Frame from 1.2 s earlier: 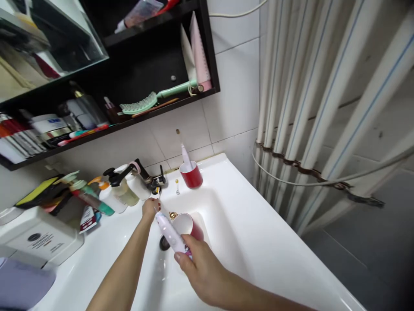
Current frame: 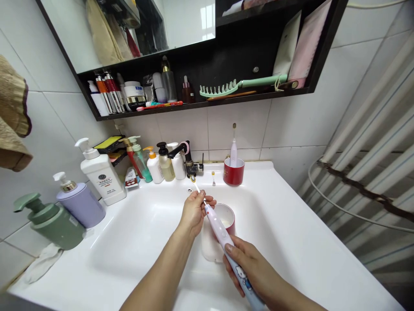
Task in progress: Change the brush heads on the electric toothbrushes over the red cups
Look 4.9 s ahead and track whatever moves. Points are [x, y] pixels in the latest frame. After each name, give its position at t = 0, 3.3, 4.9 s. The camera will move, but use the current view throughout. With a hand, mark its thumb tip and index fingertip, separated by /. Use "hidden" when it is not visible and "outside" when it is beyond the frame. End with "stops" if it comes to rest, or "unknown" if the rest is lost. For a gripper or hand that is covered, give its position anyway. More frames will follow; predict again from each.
pink electric toothbrush with cartoon print: [228, 246] [271, 213] [266, 157]
red cup with gold ornament: [223, 224] [223, 224] [265, 179]
white brush head with yellowish bristles: [196, 185] [288, 143] [270, 128]
left hand: [205, 192]/[205, 195] [243, 215]/[238, 211] unknown
right hand: [226, 242]/[224, 255] [263, 206]/[254, 203] [264, 158]/[261, 157]

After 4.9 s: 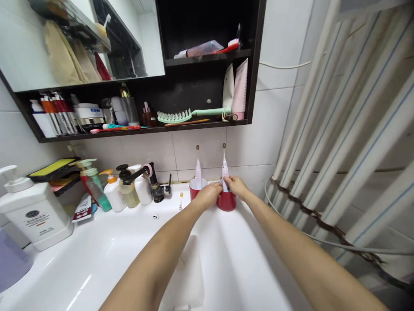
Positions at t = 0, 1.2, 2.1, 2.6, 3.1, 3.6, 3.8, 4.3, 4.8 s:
pink and blue electric toothbrush: [198, 176] [199, 178] [187, 222] [179, 233] [179, 227] [173, 272] [172, 257] [171, 268] [173, 270]
red cup with gold ornament: [197, 189] [197, 196] [188, 249] [182, 270] [183, 255] stops
white brush head with yellowish bristles: [224, 151] [215, 154] stops
white brush head with yellowish bristles: [197, 153] [197, 153] [182, 184] [172, 198] [163, 183] [147, 207] [143, 211] [142, 213] [149, 213]
right hand: [223, 179]/[222, 177] [187, 186]/[197, 174] [193, 237]/[188, 222] [183, 246]/[183, 235] [170, 238]/[170, 225] [163, 287]/[160, 279] [163, 287]/[163, 290] [161, 287]/[161, 298] [165, 283]/[165, 296]

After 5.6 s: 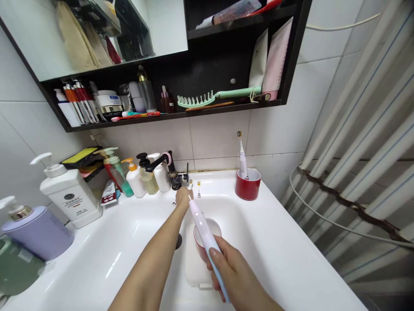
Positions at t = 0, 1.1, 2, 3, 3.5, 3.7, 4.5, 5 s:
pink and blue electric toothbrush: [208, 242] [195, 267] [195, 273] [195, 274] [208, 218] [207, 222] [211, 167] [209, 166]
red cup with gold ornament: [208, 239] [208, 239] [208, 239] [208, 239] [210, 253] [212, 252] [215, 187] [213, 185]
white brush head with yellowish bristles: [191, 186] [162, 200] [168, 200] [174, 197] [204, 168] [206, 179] [209, 143] [207, 143]
left hand: [193, 192]/[192, 194] [171, 206]/[170, 209] [178, 208]/[179, 215] [185, 208]/[189, 215] [202, 262]/[207, 253] [204, 255]/[210, 251] [213, 187]/[216, 180] [204, 165]/[187, 142]
right hand: [209, 246]/[203, 246] [196, 275]/[191, 268] [194, 276]/[193, 289] [194, 272]/[191, 282] [204, 213]/[203, 210] [204, 220]/[203, 221] [209, 170]/[210, 169] [218, 158]/[225, 134]

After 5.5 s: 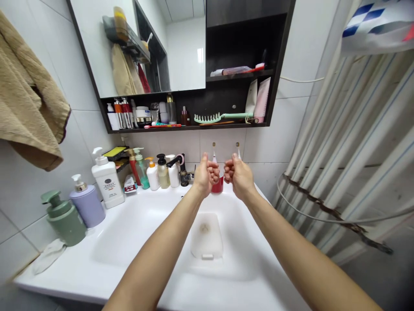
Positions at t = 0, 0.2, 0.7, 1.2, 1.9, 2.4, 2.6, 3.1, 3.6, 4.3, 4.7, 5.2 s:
pink electric toothbrush with cartoon print: [239, 169] [239, 169] [239, 169] [229, 201] [195, 204] [209, 226] [209, 229] [207, 232] [210, 226] [211, 221] [207, 229] [208, 230]
red cup with gold ornament: [242, 183] [242, 183] [242, 184] [222, 221] [207, 222] [209, 220] stops
white brush head with yellowish bristles: [238, 149] [238, 149] [238, 149] [236, 173] [176, 167] [191, 184] [189, 187] [187, 190] [199, 185] [202, 186] stops
white brush head with yellowish bristles: [198, 185] [198, 185] [198, 185] [198, 185] [198, 185] [198, 185] [198, 185] [198, 185] [198, 183] [197, 182] [191, 184] [189, 184]
left hand: [209, 154]/[218, 163] [210, 150]/[222, 170] [214, 195]/[219, 209] [226, 204]/[225, 195] [190, 188]/[187, 186] [195, 192]/[197, 193] [196, 195]/[195, 196] [193, 197]/[192, 197] [201, 190]/[201, 191] [197, 184]/[196, 185] [193, 191]/[195, 193] [192, 190]/[194, 191]
right hand: [233, 155]/[227, 164] [234, 153]/[233, 172] [242, 183]/[244, 183] [224, 221]/[222, 217] [210, 225]/[210, 223] [208, 224]/[207, 234] [206, 226]/[205, 231] [206, 229]/[206, 237] [209, 226]/[205, 226] [212, 223]/[208, 222] [207, 230]/[204, 233] [207, 228]/[206, 236]

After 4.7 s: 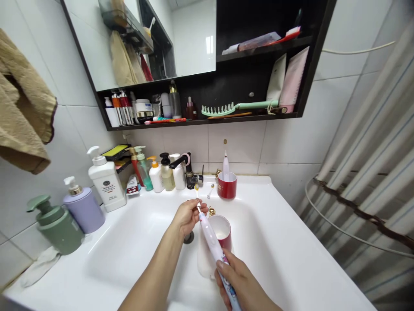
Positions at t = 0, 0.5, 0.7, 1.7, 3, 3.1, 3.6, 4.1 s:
pink electric toothbrush with cartoon print: [216, 253] [217, 255] [218, 254] [221, 252] [215, 216] [217, 221] [261, 183] [259, 171]
red cup with gold ornament: [219, 234] [219, 234] [219, 234] [219, 234] [220, 244] [221, 245] [262, 207] [260, 192]
white brush head with yellowish bristles: [197, 191] [194, 191] [194, 189] [199, 192] [211, 177] [215, 181] [263, 151] [258, 147]
left hand: [198, 199]/[201, 202] [198, 199]/[199, 200] [198, 198]/[200, 199] [206, 201]/[207, 203] [212, 247]/[216, 242] [212, 245]/[217, 242] [257, 205]/[260, 204] [252, 188]/[254, 180]
right hand: [216, 258]/[212, 260] [215, 256]/[215, 265] [216, 256]/[215, 264] [218, 251]/[214, 254] [213, 211]/[211, 210] [214, 214]/[213, 216] [257, 182]/[253, 186] [255, 172]/[253, 174]

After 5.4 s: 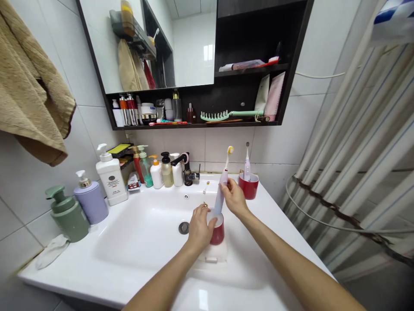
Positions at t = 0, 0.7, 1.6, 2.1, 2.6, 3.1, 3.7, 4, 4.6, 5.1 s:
pink and blue electric toothbrush: [221, 192] [216, 231] [217, 236] [223, 232] [219, 223] [221, 224] [216, 237] [217, 238] [219, 237] [216, 234]
white brush head with yellowish bristles: [206, 187] [206, 187] [206, 187] [206, 187] [206, 185] [205, 183] [193, 190] [196, 189] [199, 190] [200, 186]
white brush head with yellowish bristles: [228, 156] [193, 189] [194, 191] [203, 183] [214, 182] stops
left hand: [214, 219]/[212, 211] [201, 197]/[202, 199] [201, 199]/[203, 200] [206, 188]/[207, 190] [217, 186]/[215, 187] [207, 183]/[206, 184] [201, 192]/[199, 196] [203, 194]/[201, 198] [206, 195]/[208, 200] [207, 192]/[209, 197]
right hand: [221, 186]/[220, 183] [210, 224]/[211, 230] [211, 226]/[211, 233] [218, 221]/[216, 229] [220, 218]/[216, 222] [220, 218]/[216, 222] [211, 225]/[211, 234] [211, 225]/[210, 233] [213, 223]/[211, 231] [213, 218]/[211, 228]

